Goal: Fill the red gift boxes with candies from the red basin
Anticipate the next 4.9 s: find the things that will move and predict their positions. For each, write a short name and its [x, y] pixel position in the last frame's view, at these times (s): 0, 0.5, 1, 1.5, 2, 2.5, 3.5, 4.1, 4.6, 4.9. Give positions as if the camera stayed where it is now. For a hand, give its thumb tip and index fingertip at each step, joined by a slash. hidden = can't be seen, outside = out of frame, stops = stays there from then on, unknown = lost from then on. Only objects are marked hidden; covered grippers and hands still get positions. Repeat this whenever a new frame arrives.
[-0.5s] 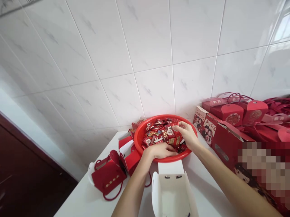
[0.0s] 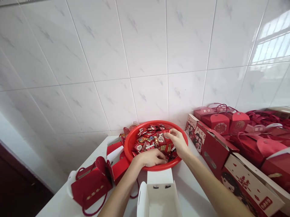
handful of red wrapped candies: [165, 139] [167, 136] [166, 135] [167, 136] [168, 134] [168, 135] [169, 135] [167, 137] [171, 190] [160, 216]
left hand: [165, 162]/[167, 168] [162, 145]/[160, 151] [156, 141]/[157, 143] [158, 157]/[161, 154] [156, 139]/[156, 141] [160, 162]/[166, 160] [156, 138]/[158, 138] [155, 134]/[155, 129] [151, 179]/[155, 173] [147, 205]/[148, 197]
right hand: [165, 133]/[171, 135] [169, 131]/[174, 133] [169, 131]/[174, 134] [170, 131]/[173, 133] [171, 131]/[171, 134] [170, 130]/[171, 134] [171, 130]/[172, 133] [167, 131]/[167, 131] [160, 175]/[168, 182] [162, 184]/[161, 181]

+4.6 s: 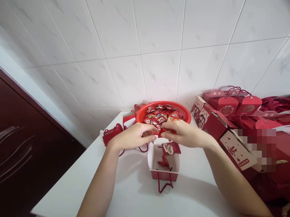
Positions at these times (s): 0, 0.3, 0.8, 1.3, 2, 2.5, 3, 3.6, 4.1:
pinkish-red gift box with cord handles: [164, 162] [164, 162] [164, 163] [164, 171] [168, 171] [167, 174] [169, 174] [167, 166] [170, 151]
handful of red wrapped candies: [169, 148] [160, 163] [160, 163] [160, 163] hidden hidden hidden hidden hidden
left hand: [156, 137]/[159, 135] [153, 151]/[153, 148] [149, 167]/[160, 147] [149, 159]/[156, 142] [152, 181]/[163, 168] [162, 172]/[170, 159] [162, 173]/[167, 160] [163, 158]/[161, 147] [155, 139]/[153, 134]
right hand: [163, 133]/[168, 138] [163, 141]/[163, 140] [179, 151]/[187, 152] [173, 165]/[183, 165] [178, 162]/[178, 151] [172, 162]/[170, 156] [181, 185]/[192, 196] [186, 154]/[186, 160] [196, 141]/[194, 140]

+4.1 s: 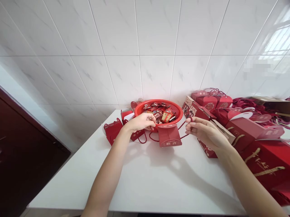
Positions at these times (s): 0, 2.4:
pinkish-red gift box with cord handles: [169, 135] [227, 94]
left hand: [157, 126]/[155, 122] [180, 173]/[192, 165]
right hand: [189, 123]/[188, 123] [229, 75]/[231, 76]

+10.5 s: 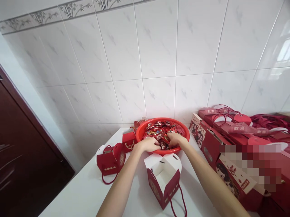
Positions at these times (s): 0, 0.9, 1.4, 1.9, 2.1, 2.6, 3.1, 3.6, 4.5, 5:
left hand: [160, 149]/[159, 152] [162, 152]/[165, 150] [159, 151]/[162, 150] [159, 134]/[160, 133] [156, 133]/[159, 131] [167, 153]/[168, 153] [168, 152]/[163, 155] [166, 153]/[162, 153] [164, 150]/[161, 148] [162, 133]/[162, 133]
right hand: [170, 149]/[168, 141] [166, 130]/[167, 124] [166, 146]/[167, 144] unknown

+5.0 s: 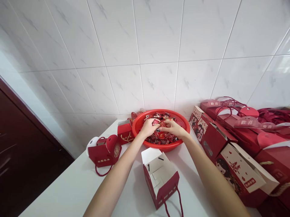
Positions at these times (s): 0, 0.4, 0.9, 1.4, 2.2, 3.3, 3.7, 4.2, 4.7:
bunch of red and black wrapped candies: [163, 125] [167, 125] [170, 124] [173, 123] stops
left hand: [159, 125]/[159, 125] [159, 120]/[162, 122] [158, 130]/[163, 127] [155, 145]/[157, 139] [162, 134]/[166, 125] [161, 134]/[162, 130] [157, 125]/[160, 125] [159, 133]/[163, 132] [165, 132]/[165, 120]
right hand: [158, 128]/[161, 128] [166, 124]/[166, 121] [169, 121]/[170, 120] [174, 116]/[173, 117] [173, 116]/[173, 117] [171, 116]/[171, 117] [172, 115]/[171, 116] [174, 115]/[173, 117] [175, 114]/[175, 115]

